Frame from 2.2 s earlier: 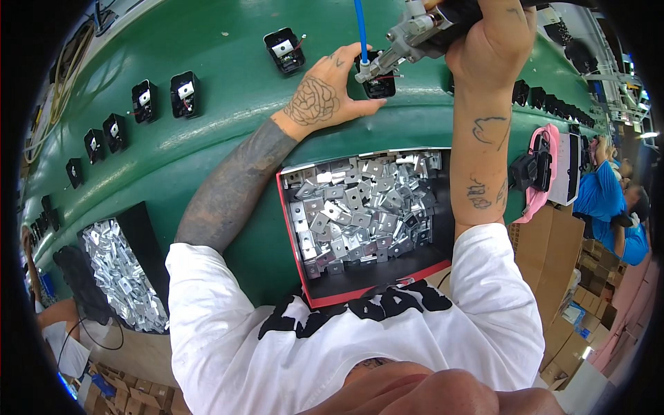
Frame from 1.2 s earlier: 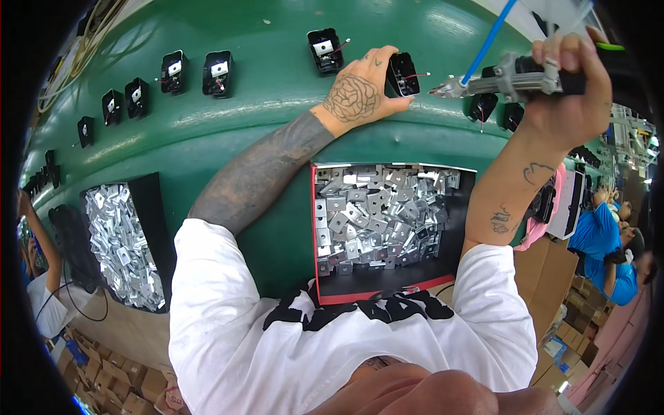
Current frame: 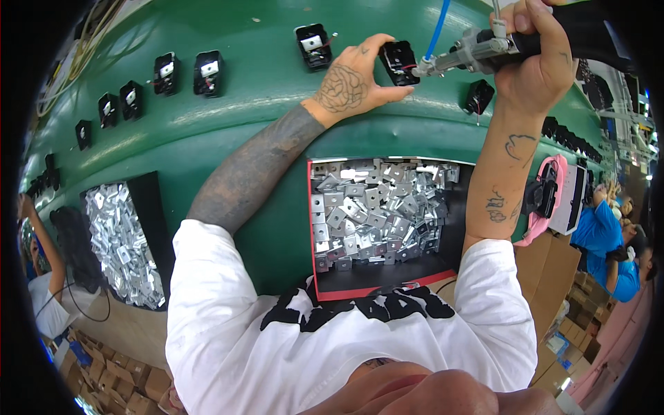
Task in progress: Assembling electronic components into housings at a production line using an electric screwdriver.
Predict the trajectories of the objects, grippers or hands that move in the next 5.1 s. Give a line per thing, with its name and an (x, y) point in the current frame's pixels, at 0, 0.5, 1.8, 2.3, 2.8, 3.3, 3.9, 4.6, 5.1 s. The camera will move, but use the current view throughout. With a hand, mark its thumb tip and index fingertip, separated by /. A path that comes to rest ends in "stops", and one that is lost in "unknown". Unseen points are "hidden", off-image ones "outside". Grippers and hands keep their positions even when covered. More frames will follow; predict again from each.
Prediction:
black electric screwdriver: (524, 46) (543, 54) (516, 49) (514, 60) (531, 6) (525, 35) (525, 23) (523, 8) (557, 22)
black plastic housing: (400, 63) (400, 56) (381, 63) (383, 65) (375, 61) (381, 50) (359, 41) (364, 38) (364, 38)
small silver metal bracket: hidden hidden hidden hidden hidden (382, 46) (361, 36) stops
left hand: (406, 88)/(393, 43) (395, 84)/(392, 66) (374, 56)/(377, 53) (376, 64)/(376, 64) (367, 72)/(374, 50) (373, 70)/(380, 39) (359, 63)/(367, 34) (105, 273)/(94, 301) outside
right hand: (538, 12)/(531, 2) (543, 25)/(544, 14) (523, 4)/outside (527, 9)/outside outside outside outside/(536, 1) (533, 8)/(548, 8) (543, 10)/(553, 4)

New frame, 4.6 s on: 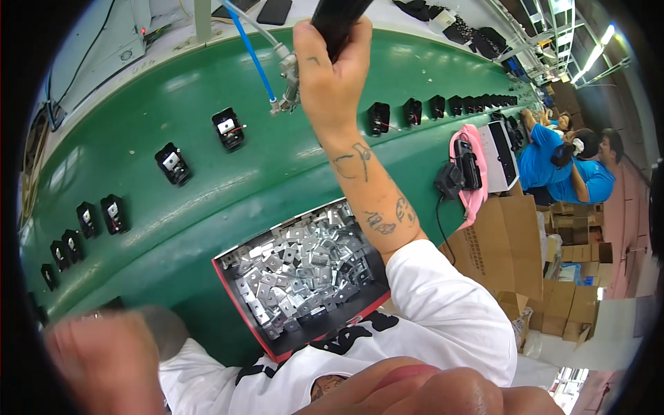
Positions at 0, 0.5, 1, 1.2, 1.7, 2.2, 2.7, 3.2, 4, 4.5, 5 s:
black electric screwdriver: (328, 31) (359, 22) (352, 19) (358, 18) (339, 31) (303, 17) (301, 24) (305, 24) (329, 21) (313, 23) (322, 15)
left hand: (98, 349)/(95, 362) outside outside unknown
right hand: (334, 25)/(354, 11) (337, 22)/(352, 4) (327, 22)/(340, 7) (334, 20)/(348, 5) (315, 37)/(324, 25) (280, 43)/(302, 20) (273, 50)/(294, 25) (278, 47)/(299, 23) (294, 43)/(304, 41) (287, 40)/(302, 32) (289, 41)/(298, 38)

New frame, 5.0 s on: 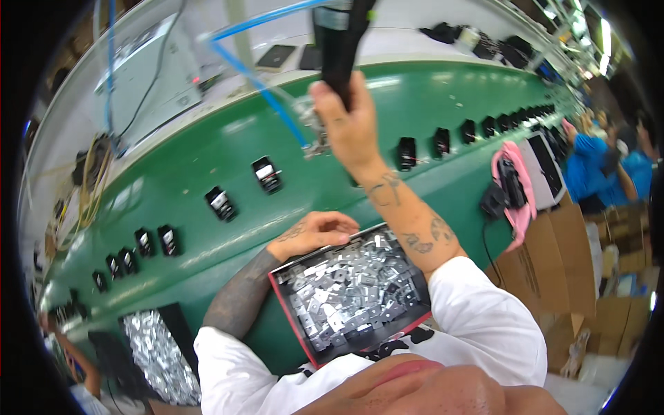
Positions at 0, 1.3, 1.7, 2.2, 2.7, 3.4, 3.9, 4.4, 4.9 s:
black electric screwdriver: (337, 67) (345, 81) (357, 64) (365, 69) (350, 105) (356, 117) (356, 113) (352, 117) (350, 118)
black plastic housing: (354, 181) (354, 181) (354, 181) (348, 173) (313, 184) stops
left hand: (346, 242)/(356, 231) (350, 241)/(357, 234) (335, 193)/(330, 159) (337, 192)/(333, 158) (326, 198)/(310, 163) (334, 195)/(316, 159) stops
right hand: (315, 94)/(323, 89) (326, 84)/(330, 69) (330, 79)/(342, 30) (337, 106)/(338, 68) (305, 134)/(314, 81) (315, 117)/(327, 79) (317, 114)/(332, 74) (314, 120)/(327, 82) (333, 103)/(343, 70)

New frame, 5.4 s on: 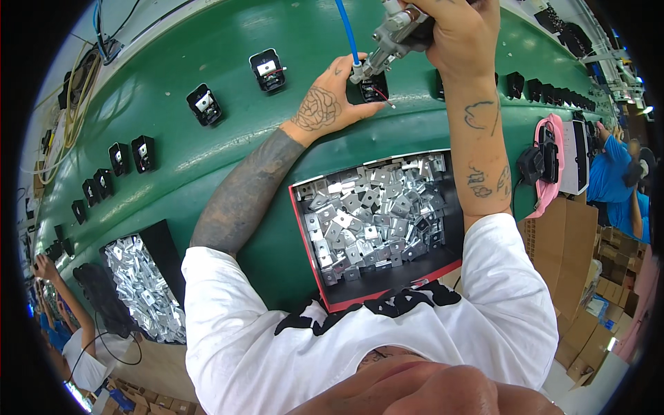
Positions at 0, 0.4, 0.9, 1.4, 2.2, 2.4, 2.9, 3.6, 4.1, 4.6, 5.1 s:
black electric screwdriver: (425, 19) (417, 24) (404, 25) (441, 42) outside outside (459, 16) outside outside (511, 33) (477, 10)
black plastic housing: (370, 83) (373, 82) (367, 83) (352, 75) (352, 75) (352, 75) (352, 75) (308, 69) (298, 67) stops
black plastic housing: (440, 85) (440, 85) (440, 85) (440, 85) (440, 85) (440, 85) (440, 85) (440, 85) (421, 85) (401, 85) (356, 90)
small silver metal bracket: hidden hidden hidden hidden (335, 126) (334, 46) (344, 66) (306, 62) (297, 63) stops
left hand: (378, 104)/(369, 58) (379, 105)/(371, 58) (376, 103)/(365, 54) (371, 113)/(362, 90) (360, 130)/(363, 119) (328, 57)/(323, 56) (334, 64)/(324, 63) (292, 61)/(302, 48) (365, 127)/(368, 114) (421, 102)/(426, 59) (394, 106)/(387, 74)
right hand: outside (380, 9)/outside outside outside outside outside outside outside outside outside outside

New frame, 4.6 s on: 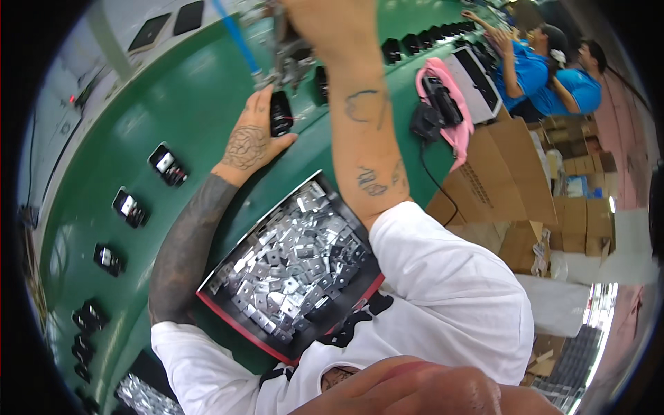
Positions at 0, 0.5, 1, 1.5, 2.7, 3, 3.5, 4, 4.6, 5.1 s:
black electric screwdriver: (296, 26) (231, 41) (212, 83) (204, 83) (199, 83) (203, 76) (196, 88) (220, 70) (196, 89) (180, 112)
black plastic housing: (280, 113) (245, 140) (233, 151) (226, 156) (226, 154) (227, 152) (228, 153) (216, 151) (212, 150) (209, 154)
left hand: (285, 132)/(269, 90) (258, 155)/(239, 128) (251, 165)/(220, 131) (248, 166)/(213, 130) (248, 166)/(212, 129) (247, 165)/(212, 131) (244, 165)/(209, 132) (241, 160)/(203, 131) (240, 157)/(199, 131) (234, 157)/(195, 132)
right hand: outside (180, 22)/outside (150, 92)/(151, 40) (152, 95)/(153, 48) (143, 101)/(140, 50) (148, 93)/(151, 41) (159, 76)/(163, 34) (181, 54)/(186, 6) (166, 65)/(167, 24) (162, 65)/(159, 37)

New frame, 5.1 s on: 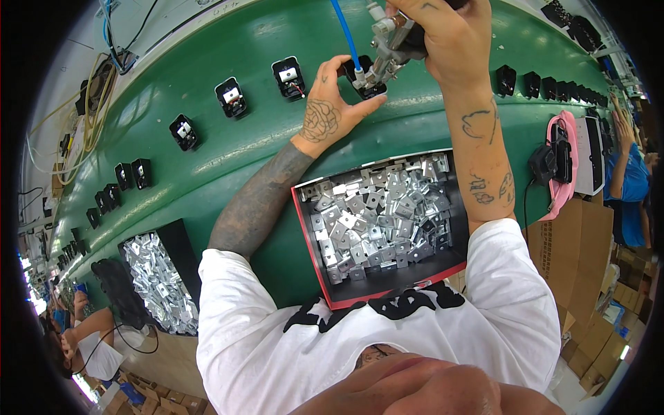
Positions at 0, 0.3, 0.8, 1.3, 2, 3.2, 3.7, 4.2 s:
black electric screwdriver: (421, 21) (420, 55) (393, 67) (439, 5) outside outside outside outside
black plastic housing: (366, 79) (361, 94) (361, 94) (361, 94) (355, 91) (343, 87) stops
left hand: (379, 97)/(352, 56) (358, 109)/(340, 71) (388, 216)/(393, 204) (387, 216)/(389, 210) (348, 83)/(344, 70) (356, 138)/(369, 117) (368, 152)/(376, 141) unknown

